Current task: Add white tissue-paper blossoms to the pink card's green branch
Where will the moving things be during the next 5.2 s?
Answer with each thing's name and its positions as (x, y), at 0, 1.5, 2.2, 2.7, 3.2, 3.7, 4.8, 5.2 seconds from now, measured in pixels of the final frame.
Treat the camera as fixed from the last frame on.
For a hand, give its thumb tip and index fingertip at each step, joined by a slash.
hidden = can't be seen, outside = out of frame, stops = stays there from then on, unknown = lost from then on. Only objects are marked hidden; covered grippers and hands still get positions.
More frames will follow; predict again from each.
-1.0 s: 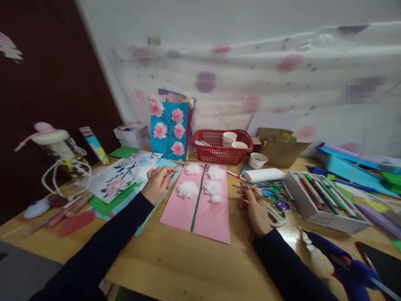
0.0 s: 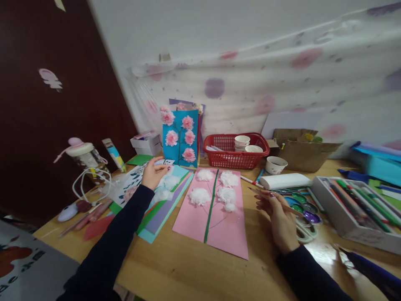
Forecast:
wooden pencil: (273, 201) (259, 221) (260, 223) (258, 222) (260, 214) (264, 214) (253, 217) (267, 220)
small white tissue-paper petal: (162, 169) (226, 220) (228, 222) (228, 223) (230, 209) (231, 207) (229, 208) hidden
left hand: (171, 168)/(165, 159) (226, 225)/(225, 206) (230, 223)/(223, 207) (231, 226)/(224, 207) (226, 212)/(224, 195) (228, 211)/(231, 194) (213, 212)/(222, 201) (208, 210)/(219, 201)
right hand: (269, 194)/(261, 194) (262, 202)/(252, 219) (261, 204)/(253, 223) (262, 202)/(251, 220) (261, 198)/(251, 214) (264, 198)/(253, 213) (252, 202)/(246, 217) (268, 202)/(256, 219)

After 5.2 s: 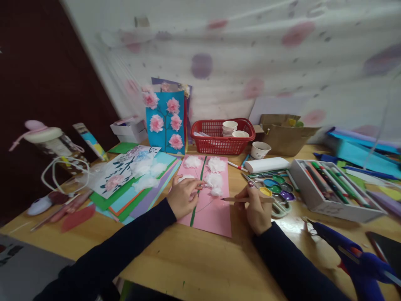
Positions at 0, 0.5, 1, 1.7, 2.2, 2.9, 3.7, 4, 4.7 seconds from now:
wooden pencil: (247, 200) (246, 201) (247, 199) (244, 203) (243, 204) (241, 205) (239, 201) (240, 200) (244, 198)
small white tissue-paper petal: hidden hidden hidden (202, 191) (211, 205) (213, 206) (212, 199) stops
left hand: (194, 194)/(204, 185) (132, 154)/(132, 153) (152, 154)/(152, 148) (203, 198)/(207, 179) (212, 208)/(212, 192) (215, 206)/(209, 198) (213, 201)/(210, 192) stops
right hand: (249, 183)/(238, 199) (248, 183)/(237, 202) (247, 182)/(237, 201) (249, 183)/(238, 203) (245, 183)/(236, 204) (240, 185)/(232, 205) (240, 183)/(232, 200) (242, 181)/(235, 198) (248, 182)/(241, 196)

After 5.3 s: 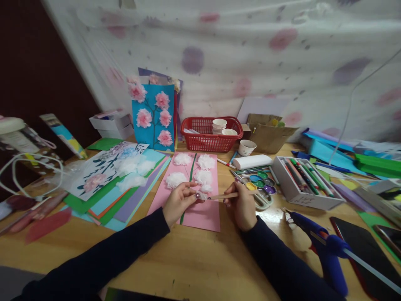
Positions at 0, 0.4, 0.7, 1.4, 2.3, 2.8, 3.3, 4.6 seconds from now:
wooden pencil: (231, 195) (231, 196) (230, 196) (234, 191) (233, 189) (240, 192) (237, 192) (226, 202)
small white tissue-paper petal: (202, 196) (204, 201) (204, 201) (203, 188) (210, 189) (212, 190) (213, 190) hidden
left hand: (201, 196)/(196, 186) (205, 203)/(200, 189) (205, 204)/(203, 189) (200, 190)/(200, 182) (209, 192)/(208, 178) (209, 190)/(210, 178) (209, 191)/(210, 179) (200, 212)/(197, 188)
right hand: (234, 179)/(228, 193) (231, 180)/(225, 196) (231, 179)/(225, 196) (238, 176)/(228, 190) (234, 174)/(227, 187) (244, 177)/(233, 191) (238, 178)/(229, 191) (220, 194)/(219, 205)

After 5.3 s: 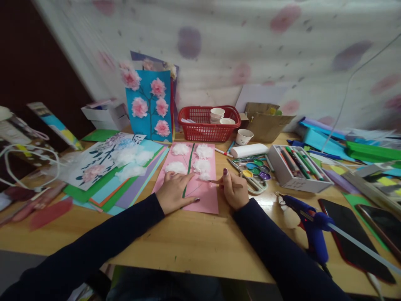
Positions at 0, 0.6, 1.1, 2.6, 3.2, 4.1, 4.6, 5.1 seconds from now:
wooden pencil: (226, 183) (237, 180) (237, 181) (233, 182) (233, 183) (229, 188) (226, 189) (225, 190)
small white tissue-paper petal: hidden hidden hidden hidden (139, 149) (200, 191) (201, 196) (202, 200)
left hand: (199, 200)/(197, 175) (199, 199)/(197, 178) (125, 141)/(128, 136) (142, 147)/(142, 147) (140, 145)/(140, 145) (199, 194)/(199, 183) (204, 200)/(205, 189) (204, 201)/(206, 189)
right hand: (224, 171)/(221, 184) (243, 166)/(232, 180) (242, 166)/(231, 180) (234, 168)/(226, 184) (233, 169)/(225, 185) (229, 171)/(223, 190) (227, 171)/(224, 191) (225, 171)/(222, 191)

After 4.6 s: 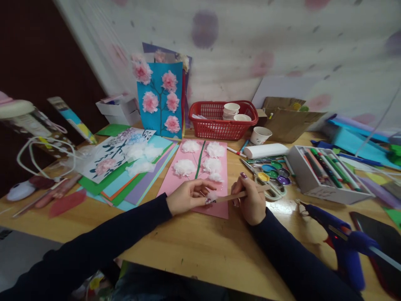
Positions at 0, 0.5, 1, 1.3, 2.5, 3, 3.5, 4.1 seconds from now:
wooden pencil: (240, 194) (239, 194) (243, 190) (241, 189) (233, 200) (233, 199) (232, 198) (241, 184)
small white tissue-paper petal: (211, 198) (212, 203) (213, 202) (213, 200) (216, 214) (215, 215) (216, 212) (208, 176)
left hand: (214, 203)/(215, 191) (215, 205)/(216, 192) (216, 207)/(216, 190) (216, 204)/(216, 188) (218, 216)/(219, 193) (218, 218)/(220, 192) (218, 220)/(219, 191) (205, 181)/(202, 164)
right hand: (242, 174)/(237, 195) (240, 174)/(235, 195) (248, 172)/(246, 189) (244, 171)/(242, 189) (233, 173)/(236, 195) unknown

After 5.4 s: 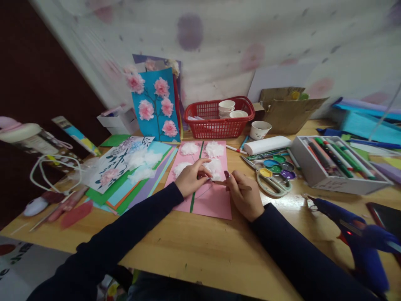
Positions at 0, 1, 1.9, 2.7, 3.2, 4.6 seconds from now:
wooden pencil: (231, 185) (249, 183) (247, 181) (244, 182) (244, 182) (240, 182)
small white tissue-paper petal: hidden hidden hidden (144, 153) (142, 156) (211, 183)
left hand: (206, 178)/(212, 162) (197, 188)/(209, 173) (143, 155)/(141, 156) (145, 157)/(141, 150) (142, 158)/(142, 144) (210, 181)/(207, 168)
right hand: (225, 174)/(229, 188) (254, 164)/(245, 184) (249, 165)/(244, 180) (245, 167)/(241, 181) (246, 166)/(241, 181) (240, 165)/(234, 183)

